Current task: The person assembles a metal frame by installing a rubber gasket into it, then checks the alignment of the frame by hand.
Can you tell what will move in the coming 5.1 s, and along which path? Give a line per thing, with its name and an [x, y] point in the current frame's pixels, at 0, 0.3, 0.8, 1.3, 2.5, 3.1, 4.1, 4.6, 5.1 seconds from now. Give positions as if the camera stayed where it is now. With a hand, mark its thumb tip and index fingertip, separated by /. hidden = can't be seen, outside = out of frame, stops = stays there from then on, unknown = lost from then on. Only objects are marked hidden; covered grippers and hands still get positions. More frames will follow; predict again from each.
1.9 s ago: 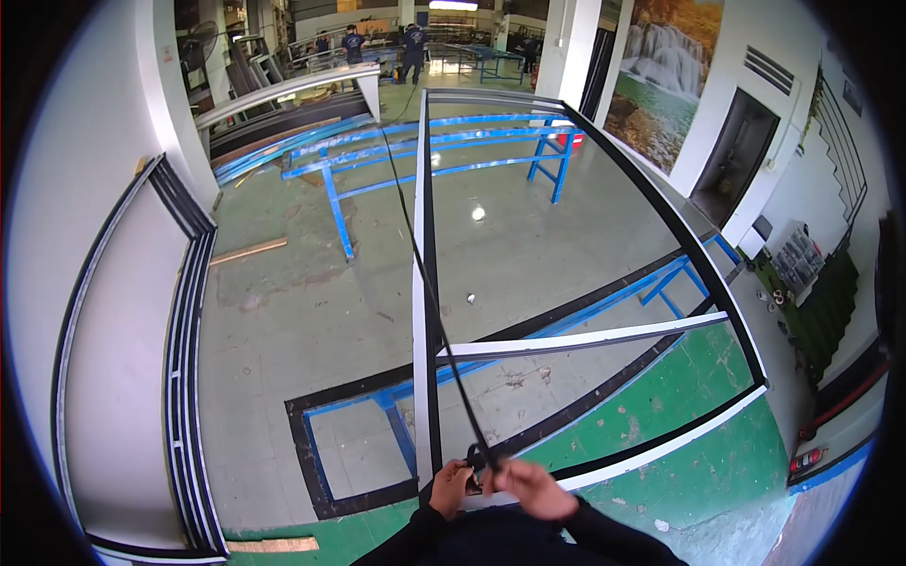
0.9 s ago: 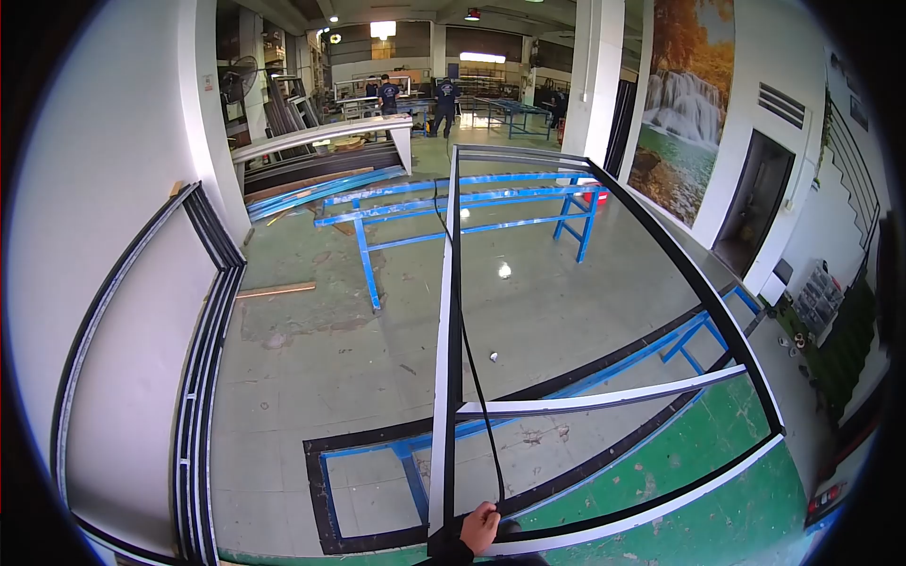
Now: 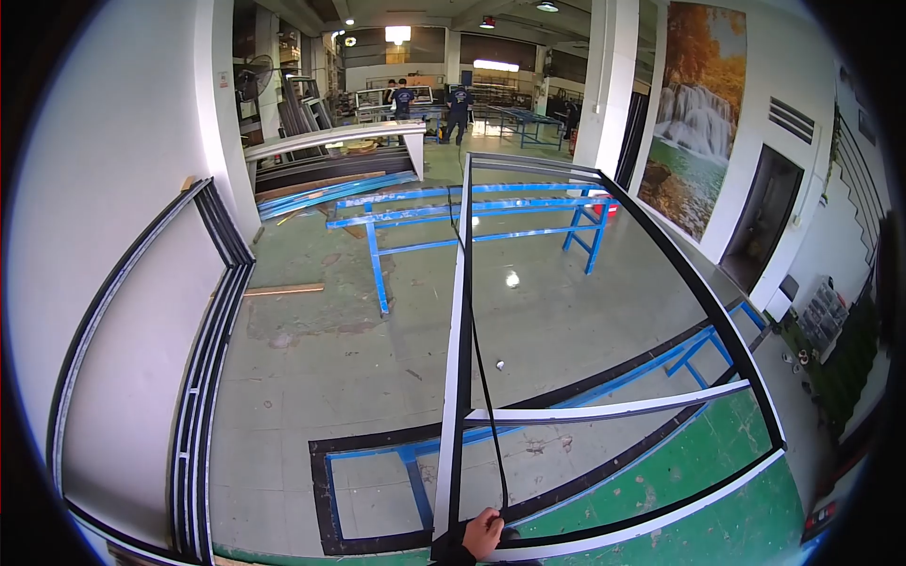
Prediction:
black rubber gasket strip: [478, 354] [481, 355] [478, 358] [484, 376] [505, 383] [502, 358] [551, 409] [547, 408] [543, 407]
yellow-handled cutting pliers: hidden hidden hidden hidden [592, 466] [565, 523] [571, 509] [564, 512] [557, 513]
left hand: [501, 519]/[500, 518] [503, 521]/[499, 516] [502, 519]/[499, 518] [501, 518]/[501, 519] [499, 517]/[499, 517] [527, 504]/[524, 503] [542, 503]/[541, 500] [537, 505]/[540, 498] [533, 508]/[536, 501]
right hand: [575, 535]/[577, 532] [575, 539]/[577, 535] [573, 544]/[575, 539] outside/[575, 565] [593, 498]/[581, 471] [576, 545]/[556, 523] [575, 517]/[571, 502] [565, 519]/[562, 505] [560, 520]/[560, 508]

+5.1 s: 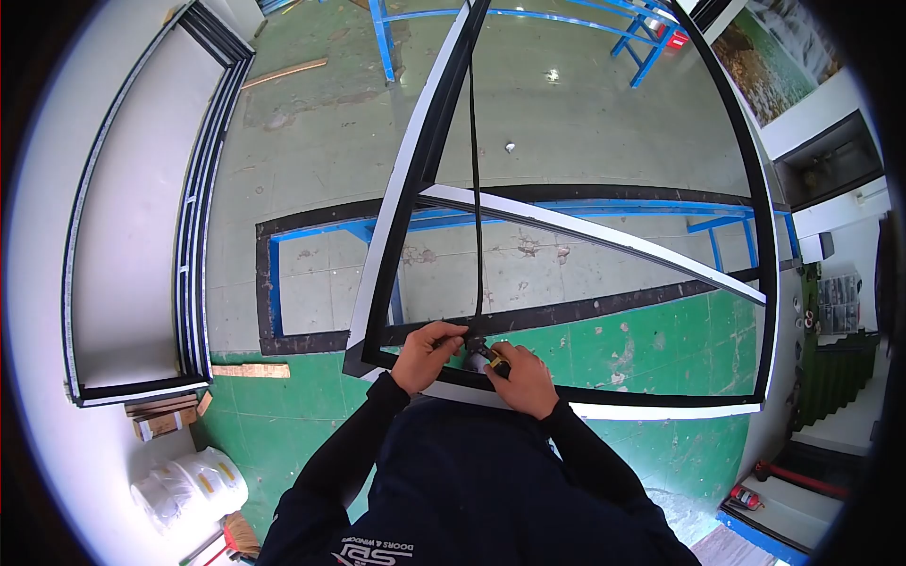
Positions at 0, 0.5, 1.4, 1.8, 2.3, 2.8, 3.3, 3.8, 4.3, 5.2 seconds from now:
black rubber gasket strip: [477, 195] [474, 198] [473, 201] [473, 201] [474, 163] [469, 151] [405, 167] [545, 148] stops
yellow-handled cutting pliers: [490, 357] [485, 357] [487, 357] [486, 360] [485, 365] [496, 362] [463, 342] [176, 433] [172, 336] hidden
left hand: [458, 341]/[465, 331] [450, 346]/[466, 327] [452, 348]/[468, 330] [450, 352]/[466, 332] [454, 356]/[466, 336] [456, 332]/[466, 334] [394, 347]/[422, 339] [174, 410]/[187, 419] [158, 328]/[160, 327] [171, 189]/[166, 190]
right hand: [489, 368]/[496, 349] [485, 370]/[493, 352] [484, 370]/[502, 367] [483, 374]/[500, 369] [482, 378]/[502, 371] [495, 381]/[509, 373] [438, 357]/[433, 329] [162, 416]/[171, 420] [162, 345]/[173, 348] [209, 160]/[220, 165]

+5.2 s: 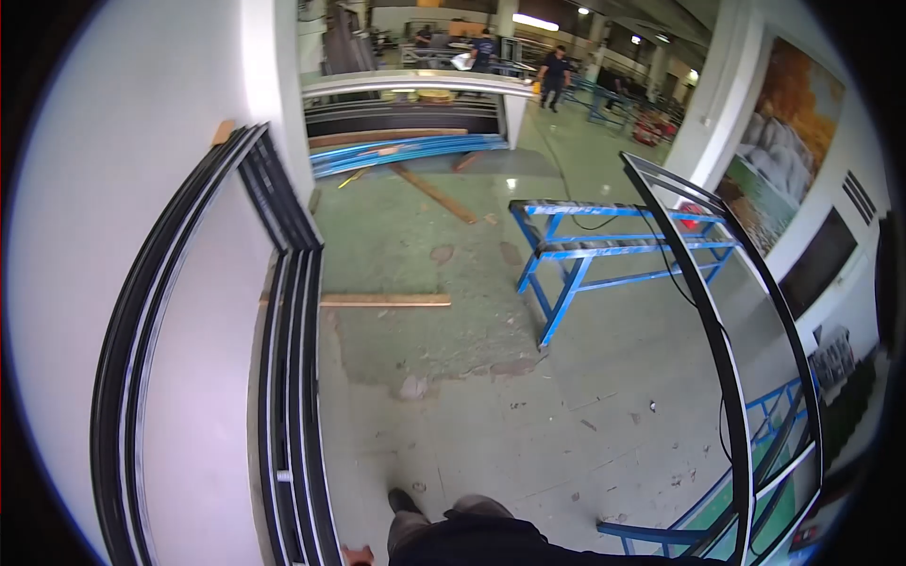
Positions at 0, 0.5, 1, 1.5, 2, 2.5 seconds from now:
left hand: [362, 544]/[339, 539] [362, 268]/[346, 258] [320, 281]/[309, 286] [350, 139]/[348, 142] unknown
right hand: [552, 549]/[553, 546] [464, 396]/[466, 400] [426, 238]/[429, 244] [402, 191]/[404, 196] unknown

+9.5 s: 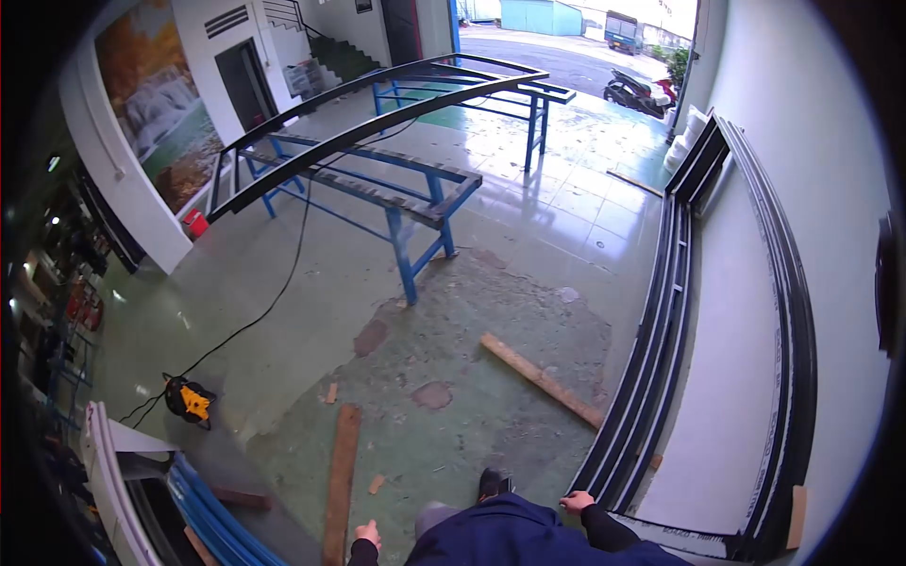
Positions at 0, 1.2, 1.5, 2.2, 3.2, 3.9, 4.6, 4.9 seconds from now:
black rubber gasket strip: [389, 134] [389, 134] [389, 134] [389, 134] [389, 134] [500, 73] [528, 68] [521, 67]
left hand: [378, 518]/[379, 524] [509, 196]/[504, 204] [517, 175]/[512, 182] [591, 94]/[589, 98] [557, 66]/[557, 68] [544, 66]/[543, 68] [539, 70]/[538, 71] [541, 73]/[541, 75]
right hand: [559, 499]/[564, 500] [598, 187]/[600, 194] [605, 149]/[605, 152] [628, 132]/[629, 135] [565, 72]/[564, 74] [522, 79]/[517, 81] [536, 66]/[535, 67] [538, 71]/[537, 73]

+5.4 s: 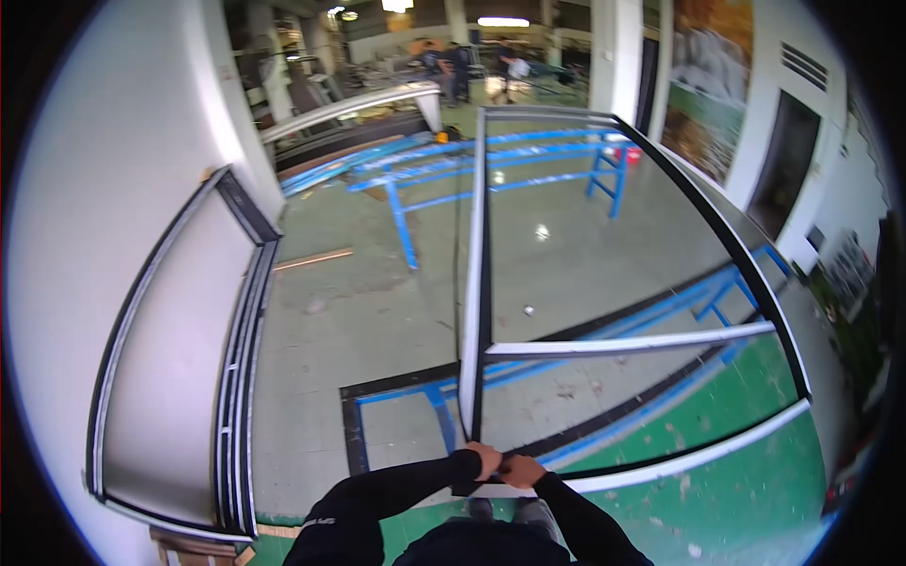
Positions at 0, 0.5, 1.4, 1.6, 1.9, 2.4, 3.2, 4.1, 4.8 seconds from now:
black rubber gasket strip: [459, 311] [456, 296] [460, 323] [463, 336] [459, 332] [458, 335] [462, 338] [466, 324] [479, 304]
left hand: [484, 470]/[485, 467] [481, 465]/[481, 462] [475, 462]/[475, 456] [474, 462]/[476, 461] [473, 458]/[474, 459] [474, 463]/[475, 461] [484, 460]/[481, 459] [495, 475]/[490, 472] [515, 476]/[499, 472]
right hand: [495, 476]/[497, 471] [486, 476]/[491, 472] [488, 473]/[491, 467] [490, 472]/[488, 470] [490, 472]/[489, 471] [485, 474]/[490, 473] [488, 473]/[500, 476] [511, 477]/[531, 480] [542, 477]/[562, 477]

